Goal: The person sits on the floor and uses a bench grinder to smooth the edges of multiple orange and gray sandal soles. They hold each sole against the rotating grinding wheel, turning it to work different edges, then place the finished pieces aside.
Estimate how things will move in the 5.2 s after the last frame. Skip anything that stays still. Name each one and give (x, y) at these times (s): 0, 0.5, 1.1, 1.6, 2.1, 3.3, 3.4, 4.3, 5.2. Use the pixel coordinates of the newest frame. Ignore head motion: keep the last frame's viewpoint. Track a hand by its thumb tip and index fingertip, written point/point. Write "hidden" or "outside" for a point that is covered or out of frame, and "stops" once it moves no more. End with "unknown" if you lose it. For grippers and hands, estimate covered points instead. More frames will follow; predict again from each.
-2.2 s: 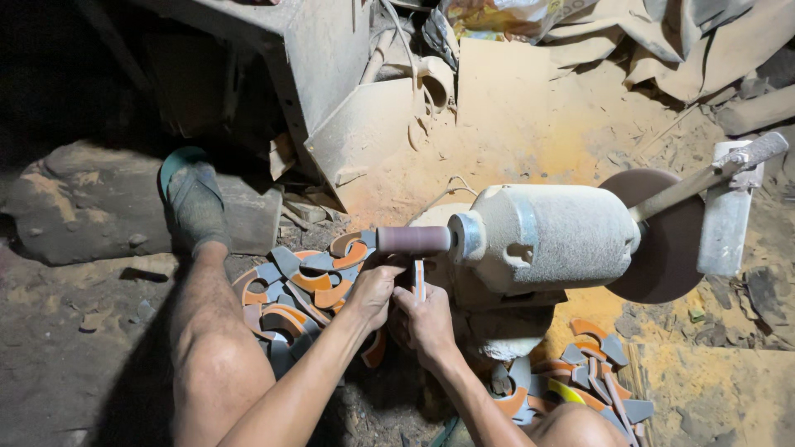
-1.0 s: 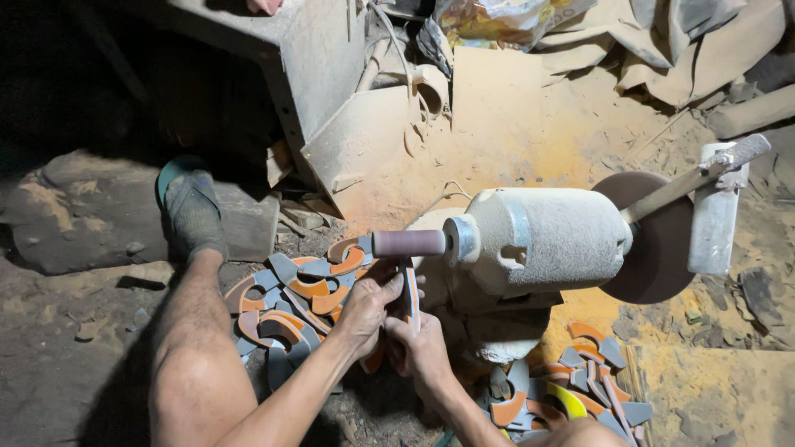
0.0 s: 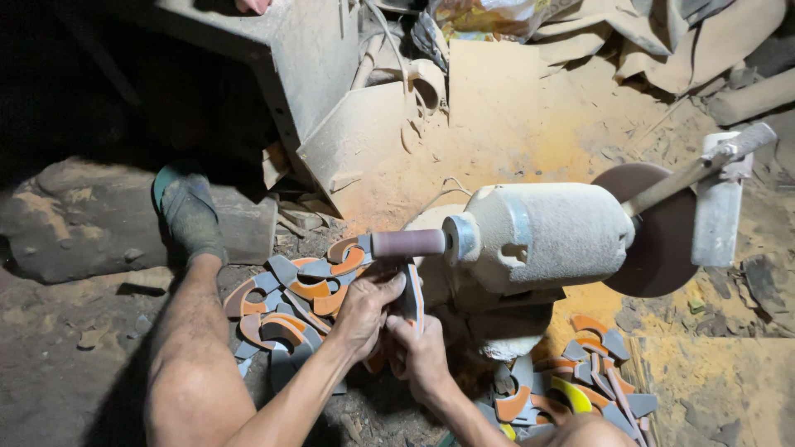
curved orange and gray sole piece: (415, 298) (418, 268) (420, 298) (413, 327) (422, 308) (424, 331) (427, 335) (421, 290) (418, 327)
left hand: (401, 280)/(410, 285) (401, 247)/(416, 239) (408, 281)/(420, 279) (399, 274)/(405, 292) (393, 242)/(406, 242) (421, 288)/(435, 293) (419, 295)/(433, 295) (400, 233)/(421, 242) (409, 282)/(420, 293)
right hand: (392, 321)/(393, 338) (410, 281)/(423, 293) (412, 325)/(420, 318) (422, 286)/(410, 319) (422, 273)/(414, 290) (432, 301)/(418, 322) (437, 305)/(425, 326) (433, 264)/(425, 270) (420, 304)/(404, 318)

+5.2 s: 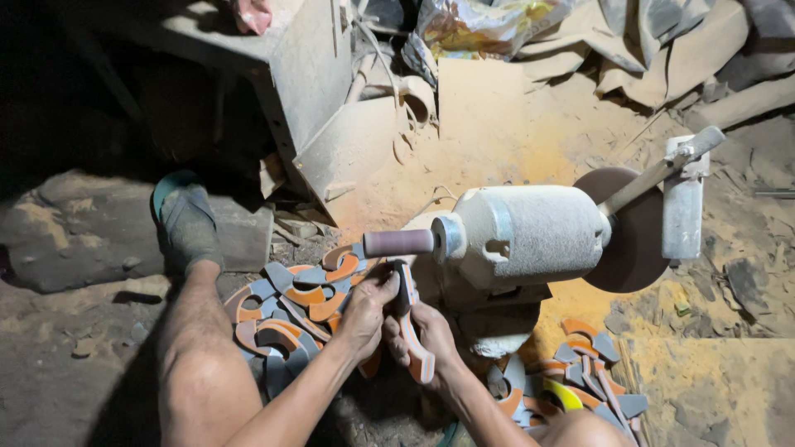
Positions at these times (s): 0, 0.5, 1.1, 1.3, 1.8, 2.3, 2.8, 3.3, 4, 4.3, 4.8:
curved orange and gray sole piece: (409, 323) (413, 301) (410, 325) (409, 326) hidden hidden hidden hidden hidden hidden hidden
curved orange and gray sole piece: (370, 363) (370, 363) (370, 363) (370, 363) (386, 361) (391, 340) (401, 301) (406, 294) (411, 295) (414, 295) (405, 269)
left hand: (398, 280)/(409, 290) (385, 252)/(394, 251) (397, 279)/(402, 295) (394, 284)/(403, 284) (380, 367)/(386, 343) (395, 353)/(385, 338) (386, 265)/(406, 265) (394, 267)/(412, 268) (397, 267)/(415, 268) (399, 269)/(416, 274) (383, 238)/(394, 240)
right hand: (409, 301)/(394, 315) (408, 273)/(397, 290) (405, 299)/(399, 315) (408, 307)/(396, 313) (519, 411)/(522, 400) (432, 398)/(435, 348) (395, 331)/(397, 307) (402, 329)/(395, 307) (409, 330)/(402, 311) (412, 326)/(406, 313) (396, 293)/(399, 302)

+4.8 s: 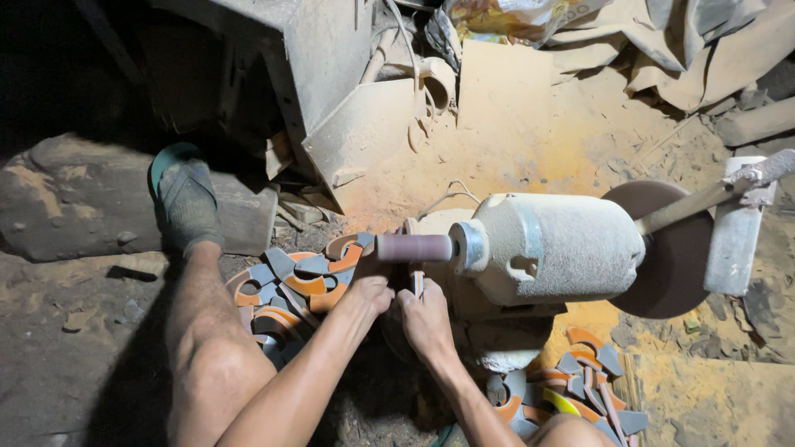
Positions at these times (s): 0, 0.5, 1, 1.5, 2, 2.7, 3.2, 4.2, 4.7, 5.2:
curved orange and gray sole piece: (415, 268) (414, 242) (415, 299) (415, 305) (413, 296) (413, 244) (414, 291) (405, 301) (409, 266) (415, 294)
left hand: (394, 232)/(405, 235) (402, 217)/(412, 215) (403, 276)/(417, 268) (410, 284)/(422, 287) (404, 273)/(412, 266) (395, 213)/(401, 216) (392, 255)/(401, 258) (395, 260)/(405, 251) (395, 220)/(397, 223) (400, 263)/(409, 261)
right hand: (404, 295)/(406, 303) (411, 279)/(411, 273) (402, 327)/(406, 295) (403, 339)/(399, 318) (375, 326)/(375, 319) (404, 283)/(399, 288) (387, 315)/(391, 322) (377, 317)/(371, 318) (388, 289)/(381, 298) (382, 324)/(379, 327)

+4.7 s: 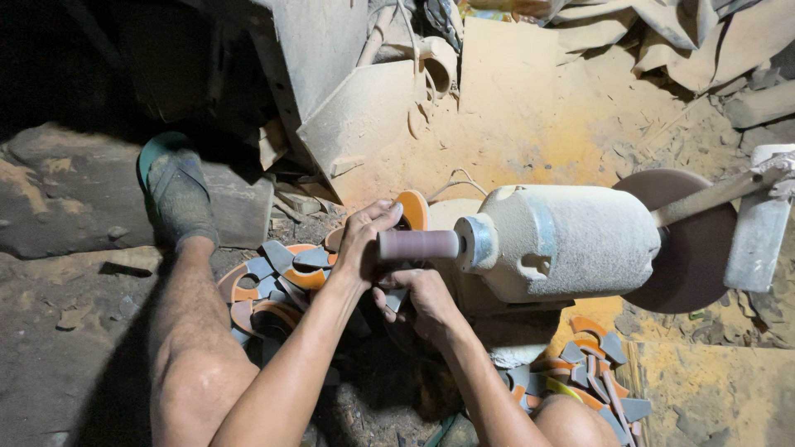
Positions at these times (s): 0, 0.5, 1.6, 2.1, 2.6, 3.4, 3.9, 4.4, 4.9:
curved orange and gray sole piece: (410, 255) (416, 283) (435, 282) (435, 286) (426, 261) (428, 280) (436, 299) (429, 284) (426, 252)
left hand: (396, 208)/(398, 210) (401, 251)/(410, 250) (408, 260)/(421, 248) (409, 256)/(419, 247) (397, 213)/(410, 204) (405, 240)/(419, 234) (415, 276)/(434, 259) (403, 233)/(416, 230) (410, 196)/(418, 200)
right hand: (388, 278)/(381, 288) (382, 314)/(379, 317) (458, 293)/(463, 319) (452, 288)/(448, 314) (438, 274)/(425, 281) (445, 284)/(435, 302) (454, 309)/(445, 320) (439, 277)/(425, 288) (439, 256)/(425, 279)

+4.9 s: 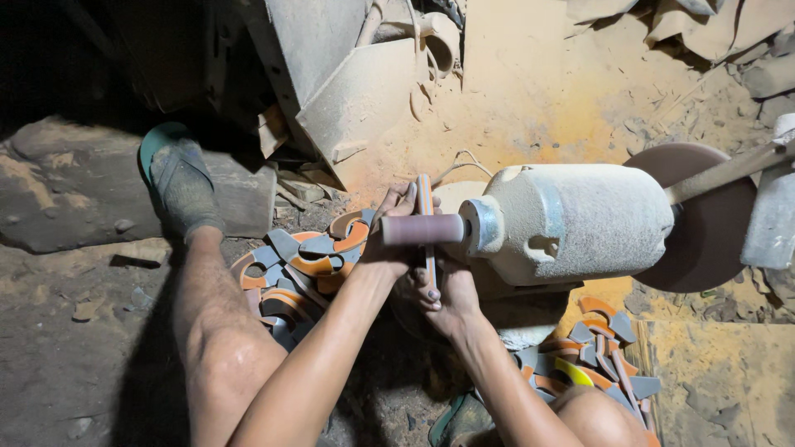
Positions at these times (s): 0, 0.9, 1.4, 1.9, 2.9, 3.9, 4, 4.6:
curved orange and gray sole piece: (427, 245) (427, 296) (430, 312) (423, 299) (427, 313) (428, 217) stops
left hand: (409, 187)/(418, 190) (415, 277)/(434, 267) (411, 262)/(428, 272) (406, 261)/(417, 273) (411, 267)/(430, 278) (409, 236)/(414, 222) (408, 233)/(415, 223) (408, 234)/(416, 229)
right hand: (441, 248)/(427, 272) (443, 297)/(426, 311) (445, 271)/(422, 290) (432, 261)/(412, 281) (442, 274)/(415, 292) (416, 259)/(422, 262) (417, 260)/(422, 260) (416, 266)/(420, 274)

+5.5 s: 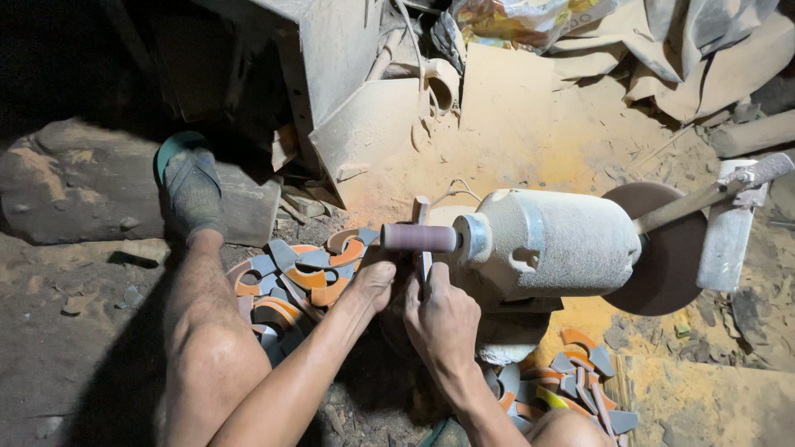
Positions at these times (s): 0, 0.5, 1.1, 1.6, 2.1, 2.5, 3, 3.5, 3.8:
curved orange and gray sole piece: (422, 251) (420, 282) (425, 241) (429, 287) (427, 255) (424, 250) (423, 271) (422, 294) (410, 297)
left hand: (408, 243)/(418, 236) (406, 268)/(405, 286) (400, 229)/(408, 223) (401, 270)/(389, 286) (404, 258)/(412, 244) (404, 240)/(409, 236) (401, 271)/(407, 272) (405, 283)/(409, 282) (398, 245)/(411, 251)
right hand: (416, 278)/(431, 286) (419, 300)/(435, 307) (416, 268)/(426, 275) (429, 298)/(430, 303) (422, 276)/(419, 277) (420, 276)/(417, 274) (427, 291)/(421, 288) (435, 315)/(429, 317) (424, 298)/(413, 315)

